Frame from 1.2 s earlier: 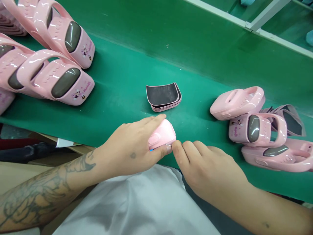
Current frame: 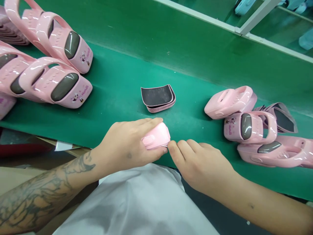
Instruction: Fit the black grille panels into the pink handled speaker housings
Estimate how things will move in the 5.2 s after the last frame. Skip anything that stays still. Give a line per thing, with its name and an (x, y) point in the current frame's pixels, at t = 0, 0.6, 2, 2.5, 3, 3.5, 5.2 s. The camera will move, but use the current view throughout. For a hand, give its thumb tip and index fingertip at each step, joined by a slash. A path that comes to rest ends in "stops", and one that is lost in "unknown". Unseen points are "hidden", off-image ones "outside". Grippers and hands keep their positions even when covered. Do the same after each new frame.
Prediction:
pink handled speaker with rainbow light: (156, 138) (157, 138) (158, 142) (151, 137) (149, 140) (154, 137) hidden
small white screwdriver: (166, 147) (173, 144) (168, 149) (185, 122) (185, 122) (185, 122) hidden
left hand: (161, 143)/(161, 123) (162, 145)/(161, 127) (164, 150)/(166, 126) (155, 154)/(155, 122) (154, 153)/(157, 134) (160, 147)/(161, 120) unknown
right hand: (182, 153)/(174, 148) (186, 149)/(177, 149) (181, 149)/(173, 154) (164, 135)/(166, 112) (151, 153)/(154, 119) (156, 151)/(158, 119) unknown

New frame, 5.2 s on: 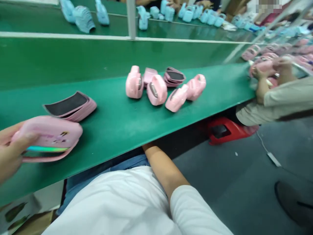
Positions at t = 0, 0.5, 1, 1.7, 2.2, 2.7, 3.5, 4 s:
pink handled speaker with rainbow light: hidden hidden (55, 154) (65, 154) (59, 151) (63, 149) (57, 167) (67, 155)

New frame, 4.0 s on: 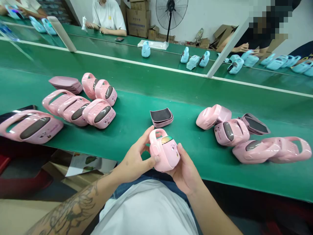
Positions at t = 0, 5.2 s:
pink handled speaker with rainbow light: (164, 151) (184, 72)
left hand: (161, 156)/(155, 127) (159, 192)/(157, 187)
right hand: (177, 142)/(162, 144) (206, 144)/(202, 142)

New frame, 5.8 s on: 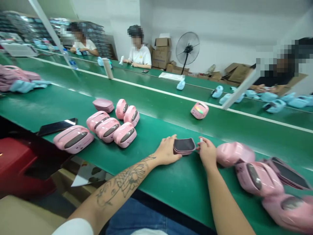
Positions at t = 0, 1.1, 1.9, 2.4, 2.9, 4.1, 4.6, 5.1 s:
pink handled speaker housing: (231, 154) (227, 152) (192, 161) (177, 148) (171, 143) (171, 142) (172, 145) (179, 143)
small white screwdriver: (199, 145) hidden (217, 156) hidden hidden hidden hidden hidden
stack of black and pink grille panels: (184, 146) (185, 139) (190, 135) stops
left hand: (180, 157)/(176, 135) (180, 147)/(179, 130) (198, 184)/(187, 145) (171, 142)/(181, 137) (163, 128)/(181, 138) (162, 132)/(182, 136) (161, 138)/(182, 135) (170, 138)/(184, 133)
right hand: (198, 139)/(198, 139) (232, 145)/(233, 140) (200, 154)/(195, 147) (207, 141)/(200, 142) (193, 150)/(188, 141) (197, 151)/(188, 143) (199, 152)/(189, 145) (204, 147)/(198, 143)

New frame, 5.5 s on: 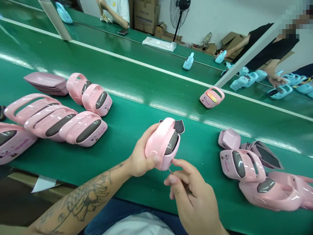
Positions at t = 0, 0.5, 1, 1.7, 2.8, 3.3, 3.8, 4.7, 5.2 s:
pink handled speaker housing: (163, 144) (155, 135) (151, 141) (150, 176) (160, 172) (152, 164) (156, 171) (156, 175) (156, 175)
small white screwdriver: (170, 172) hidden hidden hidden (199, 162) (205, 146) (206, 152) stops
left hand: (162, 156)/(166, 123) (167, 160)/(147, 117) (172, 167)/(142, 130) (144, 169)/(155, 168) (172, 174)/(160, 150) (157, 156)/(155, 148) (167, 167)/(155, 146) (164, 168)/(164, 158) (165, 171)/(164, 157)
right hand: (174, 176)/(170, 162) (167, 165)/(167, 147) (170, 164)/(169, 144) (197, 150)/(192, 140) (160, 194)/(179, 156) (206, 151)/(206, 143) (154, 202)/(168, 151) (153, 216)/(167, 151) (152, 212)/(165, 151)

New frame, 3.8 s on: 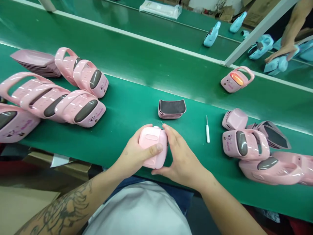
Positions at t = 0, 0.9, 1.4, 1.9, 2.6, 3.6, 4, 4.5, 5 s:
pink handled speaker housing: (153, 148) (153, 151) (153, 151) (151, 152) (152, 150) (152, 154) (151, 155) (153, 153) (154, 150)
left hand: (164, 143)/(153, 126) (160, 144)/(161, 136) (161, 146)/(162, 135) (160, 147)/(160, 137) (162, 144)/(160, 136) (163, 152)/(161, 139) (162, 152)/(160, 140) (165, 148)/(162, 139) (164, 145)/(164, 137)
right hand: (152, 174)/(165, 128) (151, 185)/(163, 128) (150, 182)/(162, 128) (148, 179)/(158, 130) (151, 178)/(160, 129) (152, 184)/(158, 131) (152, 187)/(158, 132) (153, 180)/(158, 132) (152, 176)/(157, 129)

